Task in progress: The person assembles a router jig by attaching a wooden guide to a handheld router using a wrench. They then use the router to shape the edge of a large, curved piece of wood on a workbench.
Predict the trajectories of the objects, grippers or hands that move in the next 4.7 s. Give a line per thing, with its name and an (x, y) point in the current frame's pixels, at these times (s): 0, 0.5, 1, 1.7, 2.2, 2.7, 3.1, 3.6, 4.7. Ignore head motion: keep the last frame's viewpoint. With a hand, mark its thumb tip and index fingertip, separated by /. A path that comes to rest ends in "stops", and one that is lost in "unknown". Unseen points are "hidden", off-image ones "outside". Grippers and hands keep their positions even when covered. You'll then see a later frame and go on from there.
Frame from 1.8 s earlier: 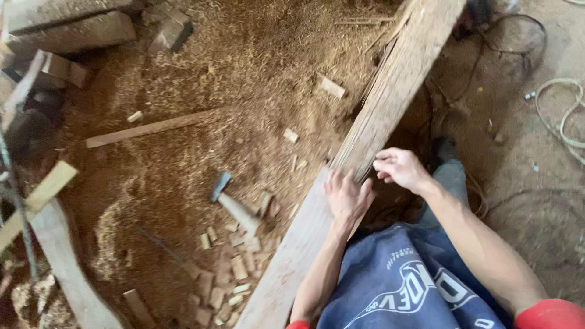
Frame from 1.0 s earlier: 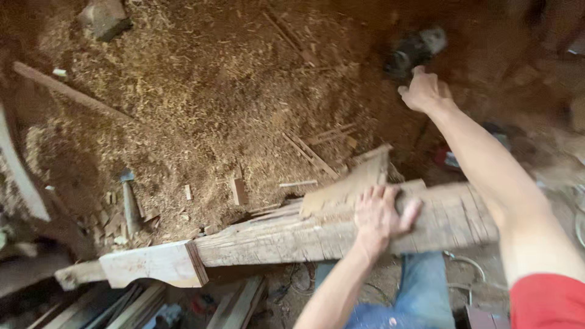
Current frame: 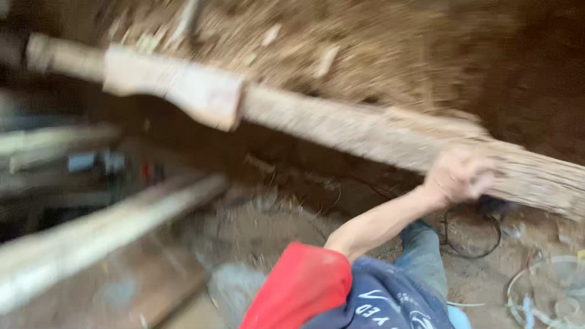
handheld trim router with slotted metal arm: (442, 156) (289, 246) (200, 261) (162, 175) (119, 158) (75, 169) (58, 158) (37, 161) (12, 197)
metal edge guide fence: (437, 146) (281, 239) (173, 248) (138, 177) (101, 155) (57, 170) (44, 164) (30, 177) (16, 211)
small black clamping knob: hidden hidden hidden (136, 152) (98, 140) (54, 159) (37, 146) (22, 164) hidden
left hand: (487, 178)/(488, 170) (291, 267)/(278, 236) (182, 281)/(195, 262) (133, 180)/(139, 168) (92, 155)/(103, 152) (56, 170)/(64, 163) (46, 157)/(53, 157) (31, 167)/(35, 169) (1, 207)/(10, 213)
right hand: (513, 138)/(496, 149) (300, 263)/(307, 263) (197, 282)/(201, 256) (155, 171)/(165, 162) (110, 155)/(113, 144) (63, 168)/(64, 159) (35, 157)/(44, 150) (20, 166)/(27, 164) (13, 207)/(20, 208)

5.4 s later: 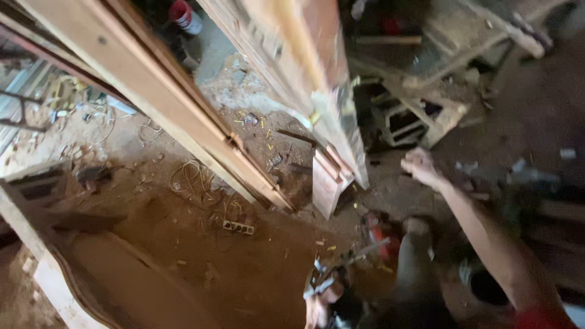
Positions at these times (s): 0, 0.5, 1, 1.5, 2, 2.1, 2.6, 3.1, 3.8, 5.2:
handheld trim router with slotted metal arm: (336, 294) (372, 287) (297, 317) outside outside outside outside outside outside outside
L-shaped wooden guide: hidden hidden (320, 228) outside outside outside stops
metal edge guide fence: (320, 272) (344, 272) (273, 297) outside outside outside outside outside outside outside
small black clamping knob: hidden hidden (285, 270) outside outside outside outside outside outside outside
left hand: (333, 277)/(325, 261) (367, 279)/(357, 274) (292, 305)/(289, 295) outside outside outside outside outside outside outside

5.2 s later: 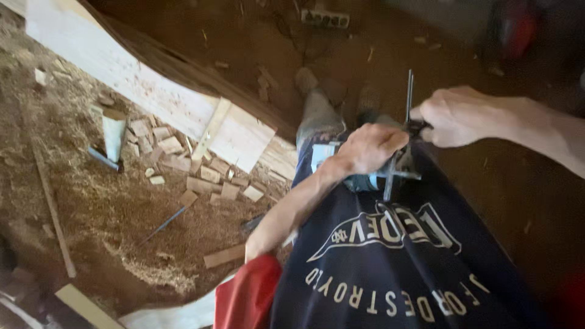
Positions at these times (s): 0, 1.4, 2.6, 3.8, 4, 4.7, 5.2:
handheld trim router with slotted metal arm: (367, 175) (349, 141) (349, 134) (353, 134) (353, 135) (356, 133) (351, 126)
metal edge guide fence: (400, 172) (380, 126) (379, 121) (380, 122) (380, 122) (382, 120) (410, 61)
small black clamping knob: (417, 126) (376, 75) (371, 70) (380, 72) (383, 72) (389, 88) hidden
left hand: (403, 141)/(400, 146) (367, 92)/(371, 103) (365, 89)/(375, 87) (365, 84)/(369, 97) (368, 83)/(367, 101) (365, 78)/(369, 95) (358, 80)/(366, 90)
right hand: (432, 130)/(426, 125) (406, 87)/(385, 74) (380, 73)/(375, 65) (385, 76)/(382, 69) (389, 76)/(386, 62) (375, 109)/(383, 100) (400, 68)/(406, 77)

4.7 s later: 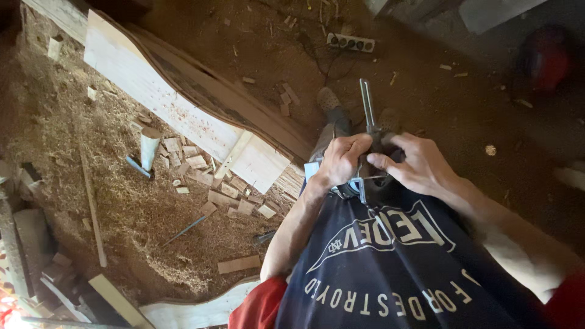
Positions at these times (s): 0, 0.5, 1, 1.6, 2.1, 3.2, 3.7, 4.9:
handheld trim router with slotted metal arm: (353, 184) (350, 174) (372, 160) (376, 151) (313, 176) (354, 185) (354, 176) (350, 181)
L-shaped wooden guide: (233, 155) (233, 155) (233, 155) (233, 155) (231, 159) (298, 125) (318, 76) (315, 122)
metal edge guide fence: (379, 170) (409, 121) (461, 75) hidden hidden hidden hidden hidden
left hand: (363, 138)/(368, 149) (358, 135)/(367, 141) (368, 128)/(372, 127) (333, 132)/(342, 120) (279, 184)/(285, 171) (335, 150)/(345, 149) (336, 144)/(345, 142) (340, 146)/(350, 144)
right hand: (373, 162)/(383, 149) (398, 128)/(405, 133) (486, 70)/(484, 77) (398, 56)/(405, 70) (249, 152)/(235, 140) (330, 140)/(322, 119) (340, 111)/(339, 104) (314, 117)/(301, 121)

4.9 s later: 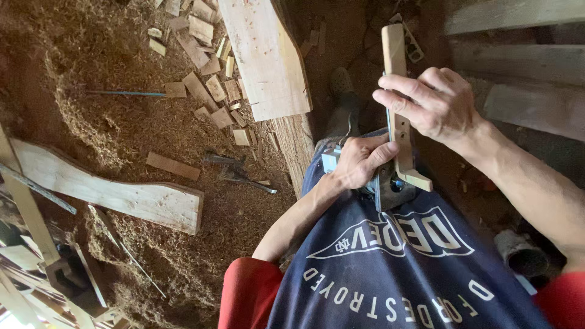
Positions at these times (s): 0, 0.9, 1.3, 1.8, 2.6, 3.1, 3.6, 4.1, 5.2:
left hand: (395, 147)/(396, 148) (412, 158)/(402, 151) (407, 153)/(401, 148) (397, 146)/(398, 147) (397, 148)/(401, 139) (395, 146)/(399, 140) (398, 141)/(399, 142) (405, 144)/(397, 144) (408, 153)/(402, 147)
right hand: (392, 100)/(380, 95) (404, 104)/(395, 102) (401, 98)/(393, 94) (397, 125)/(406, 108) (402, 127)/(409, 117) (399, 126)/(411, 111) (399, 129)/(404, 124) (395, 124)/(402, 126) (417, 139)/(417, 123)

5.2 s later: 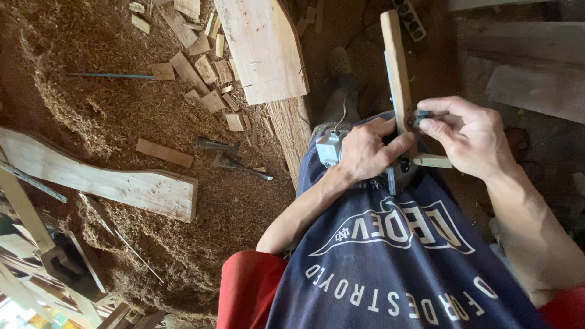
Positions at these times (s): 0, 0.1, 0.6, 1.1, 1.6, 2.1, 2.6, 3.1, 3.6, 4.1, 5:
handheld trim router with slotted metal arm: (377, 167) (377, 168) (377, 167) (379, 167) (384, 160) (387, 154) (386, 157) (387, 159) (387, 157) stops
L-shaped wooden guide: (400, 90) (403, 89) (407, 88) (406, 89) (414, 81) (423, 74) (424, 78) (426, 80) (430, 80) (432, 79) (437, 76)
small black clamping knob: (422, 116) (419, 115) (421, 125) (418, 123) (425, 116) (431, 112) (430, 117) (432, 123) (431, 125) (434, 122) (439, 119)
left hand: (412, 139)/(406, 133) (413, 140)/(404, 134) (417, 140)/(405, 129) (415, 140)/(397, 138) (424, 131)/(404, 129) (428, 126)/(410, 125) (427, 132)/(407, 132) (430, 134)/(410, 131) (431, 132)/(409, 131) (431, 132)/(408, 135) (439, 133)/(424, 119)
right hand: (422, 124)/(423, 107) (420, 123)/(423, 106) (417, 122)/(427, 121) (421, 123)/(421, 113) (429, 112)/(430, 109) (433, 106)/(437, 101) (433, 105)/(436, 107) (433, 114)/(441, 106) (433, 112)/(444, 117) (434, 112)/(439, 116) (443, 123)/(445, 111)

